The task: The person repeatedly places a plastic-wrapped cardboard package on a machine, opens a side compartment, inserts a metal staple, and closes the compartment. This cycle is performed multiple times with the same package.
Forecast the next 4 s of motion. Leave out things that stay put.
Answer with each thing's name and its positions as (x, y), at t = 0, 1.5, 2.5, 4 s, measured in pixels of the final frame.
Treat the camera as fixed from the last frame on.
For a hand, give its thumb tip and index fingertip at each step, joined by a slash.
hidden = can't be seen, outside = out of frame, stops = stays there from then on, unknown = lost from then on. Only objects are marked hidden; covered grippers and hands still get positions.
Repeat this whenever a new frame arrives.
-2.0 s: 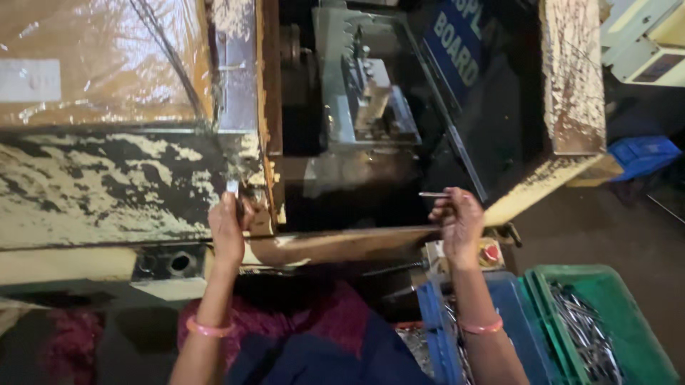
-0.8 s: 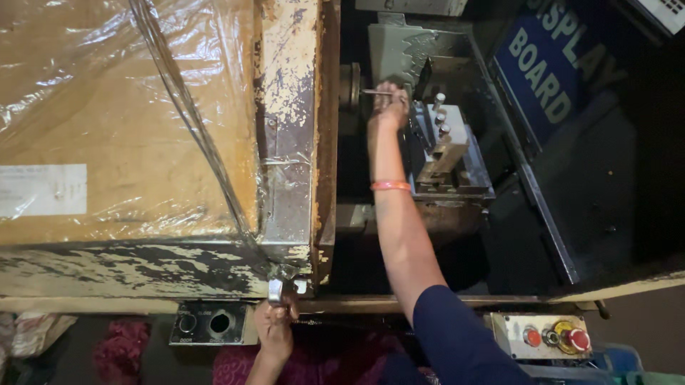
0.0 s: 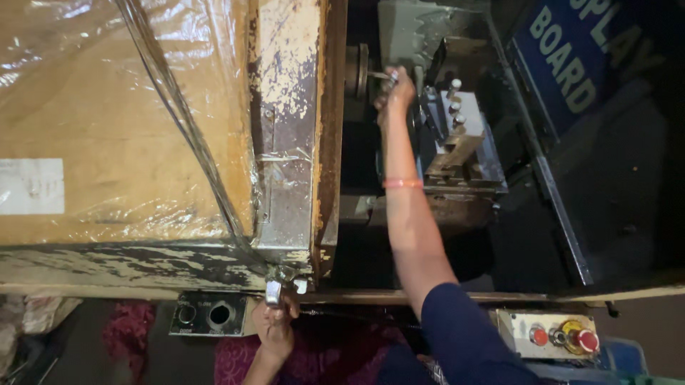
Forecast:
sliding machine door with plastic-wrapped cardboard top: (150, 262) (107, 283) (107, 283) (371, 216)
left hand: (274, 311)/(293, 310) (193, 330)/(192, 326) (197, 293)/(180, 301) (517, 296)/(508, 244)
right hand: (403, 54)/(385, 61) (375, 59)/(361, 67) (356, 48)/(359, 78) (582, 328)/(570, 303)

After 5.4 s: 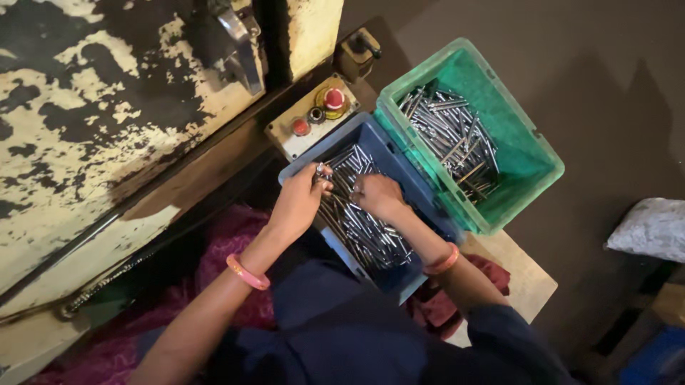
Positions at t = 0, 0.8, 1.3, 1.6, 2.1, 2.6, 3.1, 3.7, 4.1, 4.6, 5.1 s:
thin metal pin: (321, 174) (377, 137) (289, 163) (233, 180) (135, 210) hidden hidden outside outside outside outside
left hand: (323, 181)/(328, 173) (378, 150)/(379, 131) (344, 158)/(346, 138) (328, 168)/(318, 147) (152, 201)/(153, 192) outside outside outside outside outside outside
right hand: (353, 198)/(359, 192) (387, 157)/(378, 153) (368, 165)/(360, 150) (331, 163)/(318, 143) (320, 124)/(310, 122) (209, 47)/outside outside outside outside outside outside

